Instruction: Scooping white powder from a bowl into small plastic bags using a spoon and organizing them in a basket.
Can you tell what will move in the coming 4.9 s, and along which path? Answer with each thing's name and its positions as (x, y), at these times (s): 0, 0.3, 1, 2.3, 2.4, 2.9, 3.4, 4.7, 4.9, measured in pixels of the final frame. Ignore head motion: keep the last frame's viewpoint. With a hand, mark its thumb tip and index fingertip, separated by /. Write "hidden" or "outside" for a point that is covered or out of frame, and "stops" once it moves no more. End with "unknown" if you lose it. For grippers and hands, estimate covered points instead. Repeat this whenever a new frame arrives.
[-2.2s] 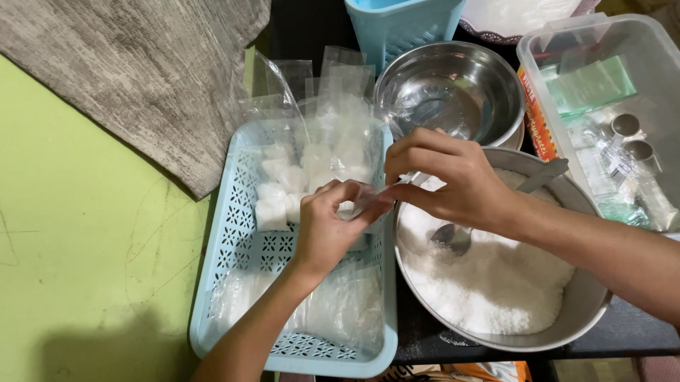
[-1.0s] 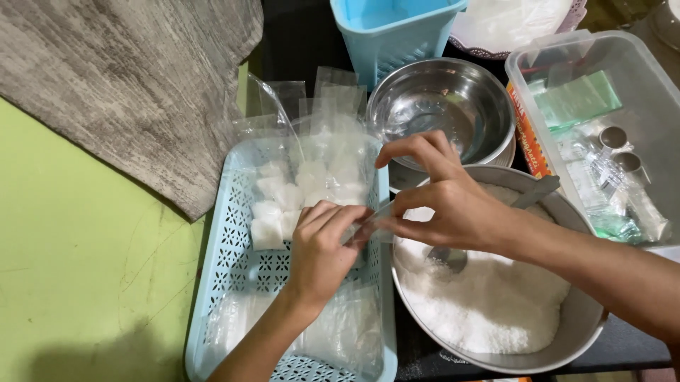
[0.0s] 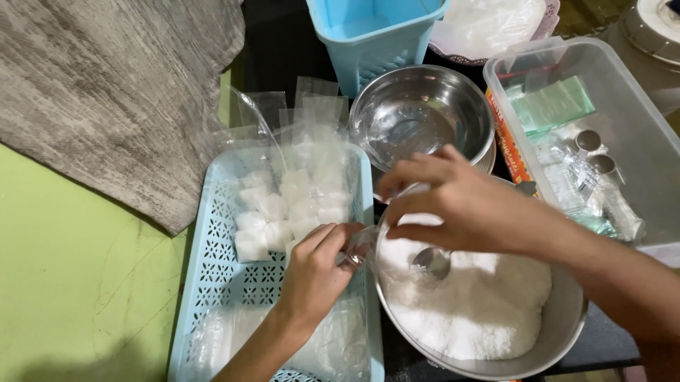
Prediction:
metal spoon: (467, 233) (465, 239) (496, 236) (461, 245) (464, 248) (480, 220) (416, 218) (461, 236) (458, 237)
left hand: (361, 246)/(360, 230) (364, 248)/(366, 235) (362, 250)/(368, 232) (362, 248)/(365, 232) (363, 249)/(366, 232) (338, 260)/(366, 231) (372, 256)/(365, 233) (360, 257)/(372, 229) (361, 258)/(371, 228)
right hand: (394, 244)/(387, 228) (481, 234)/(470, 222) (544, 227)/(522, 239) (477, 243)/(489, 247) (481, 245)/(491, 248) (508, 221)/(504, 214) (452, 196)/(446, 214) (478, 228)/(486, 239) (478, 233)/(482, 239)

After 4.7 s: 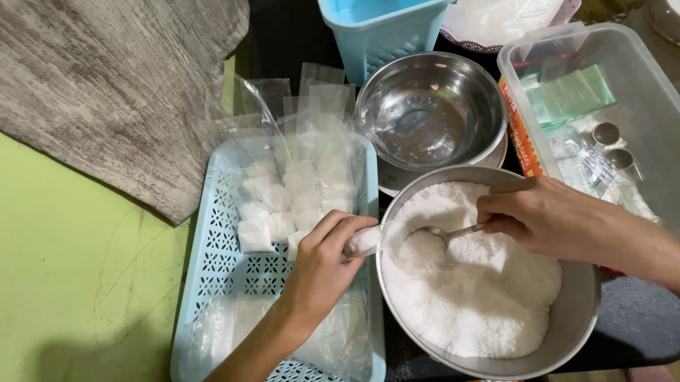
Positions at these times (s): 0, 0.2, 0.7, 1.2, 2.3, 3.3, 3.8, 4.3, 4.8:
metal spoon: (467, 230) (465, 231) (484, 204) (416, 219) (462, 239) (458, 225) (471, 204) (457, 217) (458, 213)
left hand: (364, 249)/(376, 221) (364, 250)/(375, 220) (355, 247)/(373, 218) (379, 248)/(376, 222) (376, 249)/(379, 223) (372, 253)/(380, 223) (371, 244)/(372, 216) (366, 249)/(377, 222) (372, 251)/(377, 221)
right hand: (486, 222)/(494, 234) (486, 227)/(490, 233) (508, 209)/(512, 199) (466, 210)/(436, 209) (479, 236)/(469, 236) (482, 226)/(472, 218) (495, 204)/(487, 192) (477, 217)/(467, 210) (479, 209)/(469, 201)

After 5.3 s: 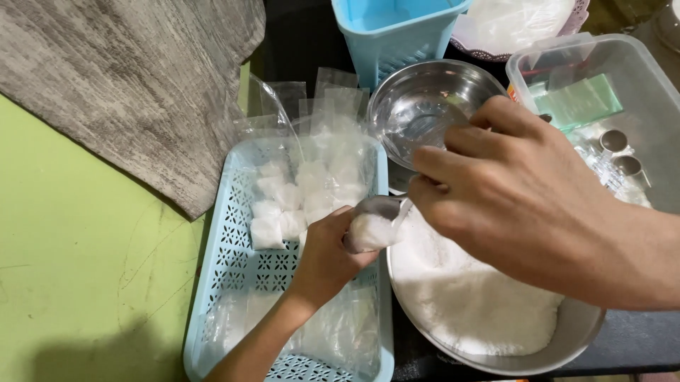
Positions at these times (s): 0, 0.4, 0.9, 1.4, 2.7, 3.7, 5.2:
small clear plastic bag: (372, 233) (372, 235) (373, 240) (373, 240) (363, 245) (367, 232) (374, 233)
metal spoon: (409, 197) (470, 178) (470, 240) (477, 229) (424, 212) (503, 206) (503, 206)
left hand: (380, 246)/(375, 231) (376, 247)/(385, 220) (373, 252)/(387, 223) (377, 250)/(386, 223) (380, 254)/(378, 227) (391, 245)/(372, 209) (387, 248)/(384, 217)
right hand: (452, 166)/(468, 197) (525, 166)/(507, 178) (488, 236)/(478, 237) (503, 234)/(488, 228) (458, 209)/(444, 206) (398, 231)/(368, 208) (394, 232)/(387, 216)

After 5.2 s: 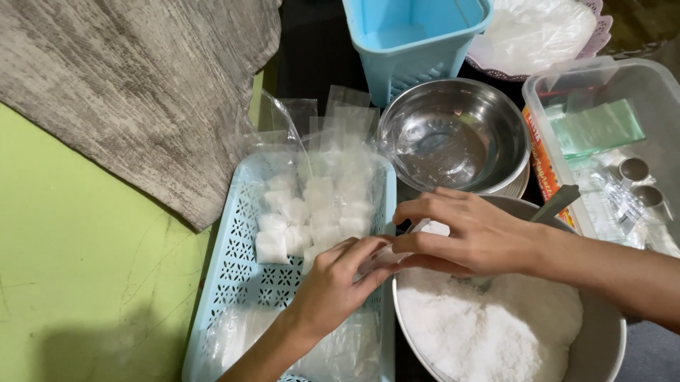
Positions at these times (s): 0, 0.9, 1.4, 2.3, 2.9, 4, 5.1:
small clear plastic bag: (380, 258) (389, 245) (390, 255) (407, 257) (425, 238) (407, 213) (411, 206)
left hand: (394, 272)/(391, 240) (376, 257)/(402, 240) (389, 265)/(375, 240) (395, 266)/(391, 259) (373, 250)/(381, 247) (393, 272)/(378, 237) (383, 267)/(371, 222)
right hand: (401, 259)/(395, 244) (405, 253)/(397, 224) (429, 217)/(421, 217) (414, 258)/(401, 240) (421, 239)/(409, 228) (410, 208)/(409, 214) (422, 173)/(417, 196)

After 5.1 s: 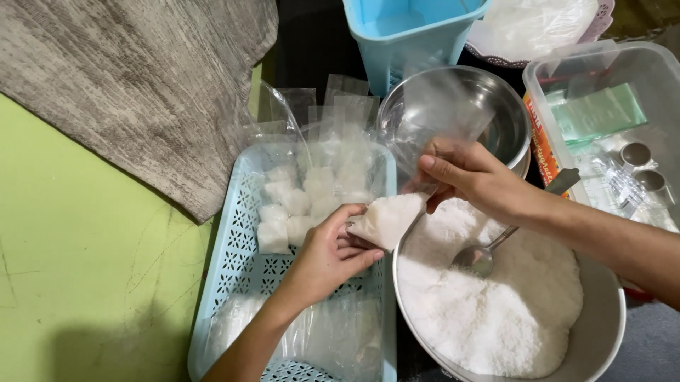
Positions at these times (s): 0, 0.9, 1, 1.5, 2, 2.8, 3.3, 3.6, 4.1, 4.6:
small clear plastic bag: (409, 193) (407, 209) (405, 209) (402, 215) (389, 219) (349, 219) (362, 247) (360, 246) (366, 218) (362, 216)
left hand: (382, 255)/(370, 210) (394, 256)/(385, 236) (394, 258)/(385, 239) (392, 266)/(379, 239) (384, 239)/(392, 237) (348, 211)/(346, 210) (378, 241)/(383, 233) (358, 242)/(377, 228) (371, 223)/(373, 221) (366, 225)/(374, 218)
right hand: (419, 160)/(415, 183) (438, 137)/(406, 171) (431, 151)/(411, 177) (431, 143)/(415, 201) (425, 195)/(410, 217) (398, 248)/(373, 237) (408, 257)/(378, 246) (406, 253)/(373, 240) (414, 201)/(382, 164) (394, 225)/(370, 125)

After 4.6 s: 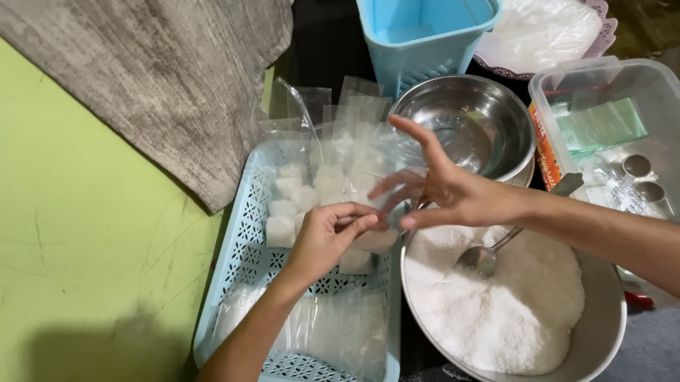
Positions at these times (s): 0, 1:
small clear plastic bag: (374, 212) (281, 198)
left hand: (378, 220)/(386, 215) (260, 162)/(263, 152)
right hand: (408, 219)/(388, 123) (291, 206)/(269, 195)

